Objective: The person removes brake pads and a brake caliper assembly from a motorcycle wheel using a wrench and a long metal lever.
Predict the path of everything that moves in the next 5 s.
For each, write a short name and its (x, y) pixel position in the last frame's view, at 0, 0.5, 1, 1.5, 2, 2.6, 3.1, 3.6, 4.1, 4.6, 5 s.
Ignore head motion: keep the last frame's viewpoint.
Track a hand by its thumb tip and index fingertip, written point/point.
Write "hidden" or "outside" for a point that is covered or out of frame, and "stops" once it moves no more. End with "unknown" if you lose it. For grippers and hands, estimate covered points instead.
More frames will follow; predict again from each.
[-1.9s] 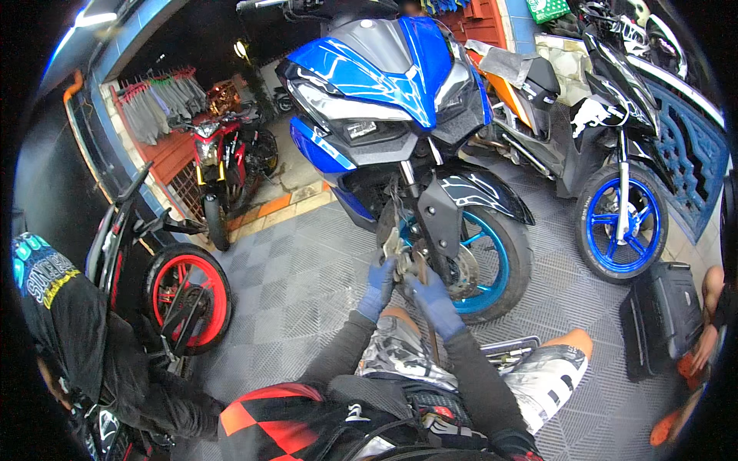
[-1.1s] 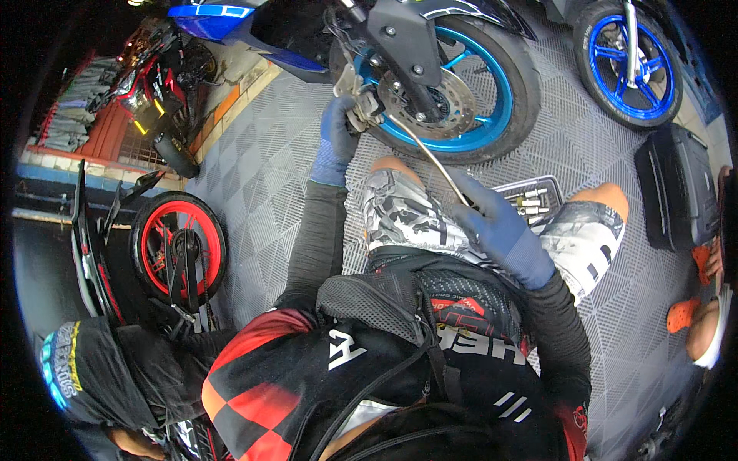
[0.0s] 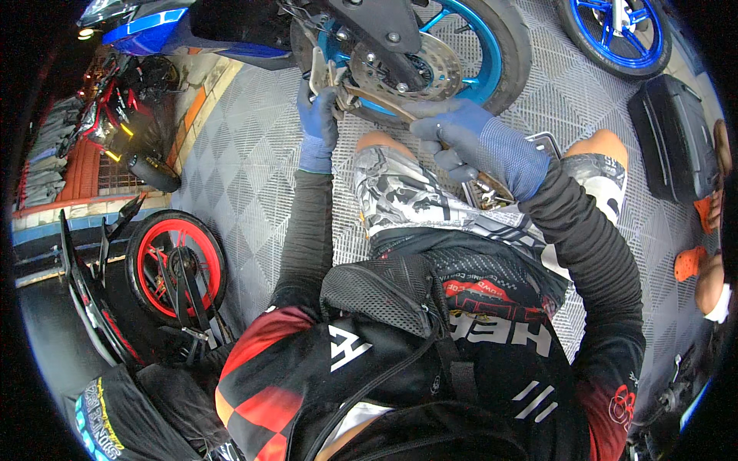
brake caliper assembly: (329, 84) (326, 90) (326, 87) (320, 88) (317, 87) (323, 92) (328, 99) (338, 89) (345, 85) (331, 81) (341, 96)
long metal lever: (436, 134) (435, 139) (417, 168) (434, 148) (427, 150) (430, 149) (411, 110) (386, 103) (390, 94) (430, 132) (434, 155)
left hand: (330, 90)/(326, 67) (337, 93)/(323, 73) (330, 98)/(323, 73) (324, 100)/(317, 75) (319, 101)/(314, 79) (335, 104)/(319, 82) (347, 105)/(316, 70) (354, 112)/(315, 68) (359, 103)/(315, 68) (355, 104)/(320, 79) (318, 72)/(321, 44)
right hand: (420, 131)/(420, 143) (416, 142)/(397, 131) (386, 140)/(380, 152) (404, 124)/(413, 147) (393, 128)/(398, 147) (416, 138)/(396, 142) (384, 126)/(398, 114) (354, 107)/(354, 83) (363, 99)/(366, 79) (429, 151)/(419, 126) (422, 138)/(400, 126)

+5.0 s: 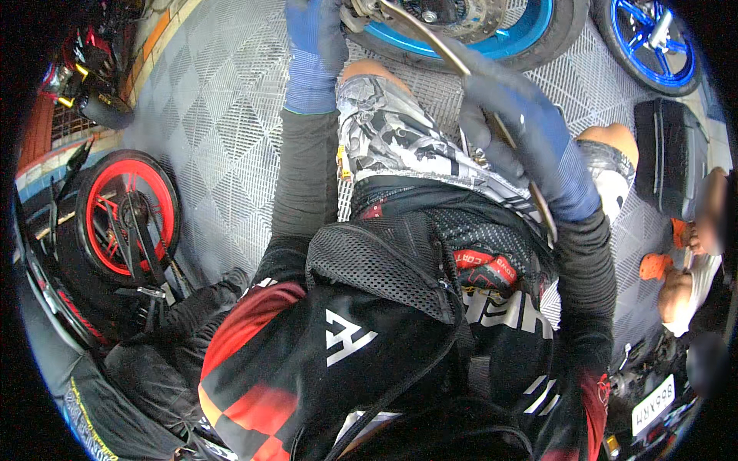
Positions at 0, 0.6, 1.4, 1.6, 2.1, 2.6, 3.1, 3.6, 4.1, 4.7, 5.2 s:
brake caliper assembly: (361, 10) outside outside outside outside outside outside outside outside outside outside
long metal lever: (490, 113) (504, 77) (469, 93) (465, 88) (404, 22) (371, 12) (378, 26) (374, 32) (383, 18) (364, 23) (375, 21)
left hand: outside (380, 10)/outside (379, 15)/outside (372, 4)/outside (356, 11)/outside unknown
right hand: (486, 89)/(446, 64) (480, 47)/(450, 58) (442, 64)/(434, 86) (441, 63)/(420, 59) (358, 47)/outside (316, 28)/(329, 5) (323, 32)/(341, 16) (329, 31)/(344, 30) (336, 32)/(344, 27) (316, 38)/(329, 8) (324, 42)/(334, 3)

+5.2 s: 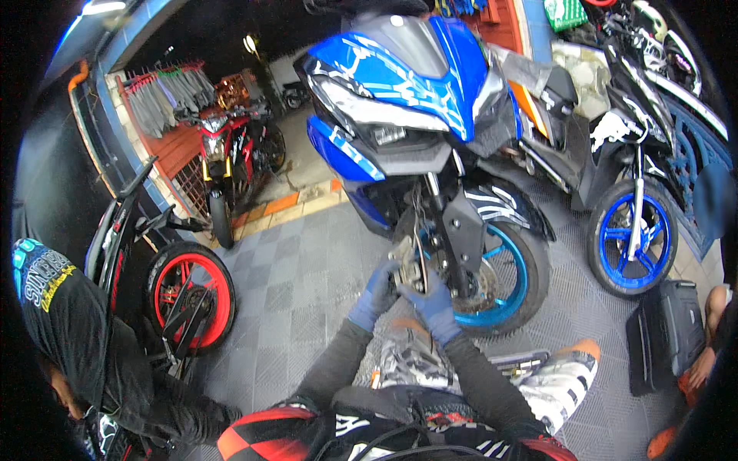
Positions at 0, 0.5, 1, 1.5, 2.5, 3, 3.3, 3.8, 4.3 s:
long metal lever: (424, 284) (436, 291) (468, 334) (457, 341) (445, 340) (442, 337) (451, 334) (442, 341) (437, 343)
left hand: (398, 260)/(409, 246) (400, 255)/(414, 243) (407, 270)/(415, 252) (412, 276)/(411, 254) (417, 279)/(410, 257) (420, 279)/(412, 257) (414, 275)/(408, 256) (412, 271)/(404, 251) (414, 266)/(409, 252)
right hand: (400, 287)/(410, 269) (418, 290)/(427, 274) (452, 312)/(450, 330) (440, 311)/(445, 324) (434, 304)/(431, 301) (433, 306)/(435, 290) (434, 307)/(433, 296) (430, 300)/(427, 294) (428, 298)/(428, 297)

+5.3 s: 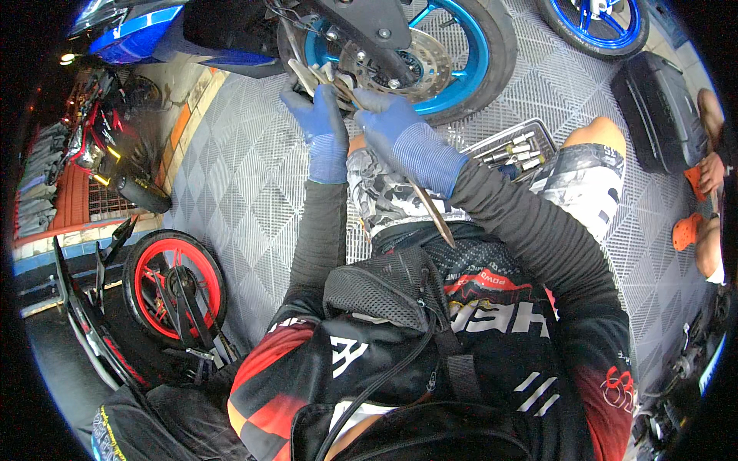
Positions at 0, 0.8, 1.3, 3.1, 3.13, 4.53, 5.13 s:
brake caliper assembly: (324, 83) (326, 84) (328, 83) (310, 88) (311, 88) (325, 95) (301, 92)
left hand: (323, 87)/(300, 76) (325, 86)/(303, 76) (330, 87)/(308, 76) (290, 70)/(305, 62) (291, 69)/(305, 62) (298, 66)/(317, 66) (269, 67)/(295, 59)
right hand: (357, 118)/(354, 101) (356, 123)/(359, 102) (361, 117)/(357, 106) (327, 108)/(295, 56) (326, 109)/(295, 56) (324, 67)/(322, 73) (329, 121)/(301, 53)

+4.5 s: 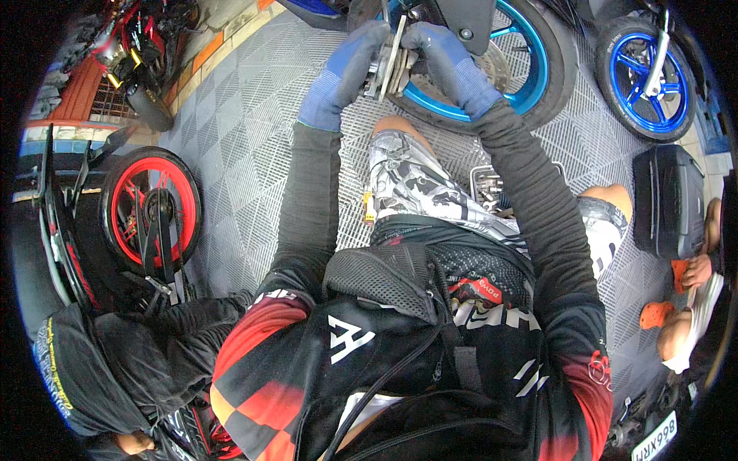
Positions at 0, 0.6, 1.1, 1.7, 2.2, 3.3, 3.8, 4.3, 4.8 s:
brake caliper assembly: (392, 66) (373, 53) (373, 53) (398, 50) (398, 50) (415, 58) (396, 47) (377, 51) (370, 55)
left hand: (380, 27)/(395, 35) (351, 16)/(377, 20) (362, 11)/(388, 31) (366, 6)/(396, 31) (386, 11)/(402, 31) (397, 42)/(381, 21) (378, 5)/(401, 16) (366, 4)/(389, 16) (371, 19)/(392, 15)
right hand: (404, 39)/(397, 44) (391, 91)/(396, 17) (403, 127)/(418, 69) (374, 101)/(398, 50) (378, 159)/(404, 102) (374, 96)/(408, 60) (411, 81)/(429, 10) (384, 83)/(390, 9) (380, 90)/(383, 12)

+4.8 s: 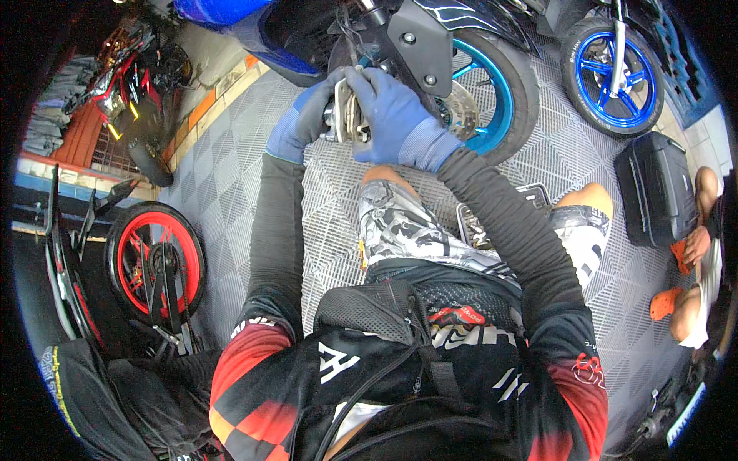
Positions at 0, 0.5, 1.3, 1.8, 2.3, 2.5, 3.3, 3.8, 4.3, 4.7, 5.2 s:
brake caliper assembly: (346, 113) (361, 116) (352, 118) (351, 121) (360, 125) (354, 125) (350, 126) (354, 126) (358, 125) (345, 120) (358, 117)
left hand: (343, 79)/(362, 73) (347, 87)/(363, 91) (347, 104)/(339, 86) (360, 119)/(343, 109) (354, 108)/(335, 103) (346, 105)/(329, 102) (333, 118)/(326, 110) (344, 107)/(342, 104) (341, 101)/(339, 105) (305, 108)/(305, 94) (323, 104)/(360, 95)
right hand: (358, 144)/(352, 73) (371, 139)/(378, 113) (382, 134)/(369, 140) (371, 127)/(366, 137) (380, 128)/(365, 131) (375, 131)/(359, 135) (381, 138)/(367, 132) (380, 140)/(368, 130) (381, 135)/(372, 128) (375, 137)/(369, 138) (438, 177)/(427, 166)

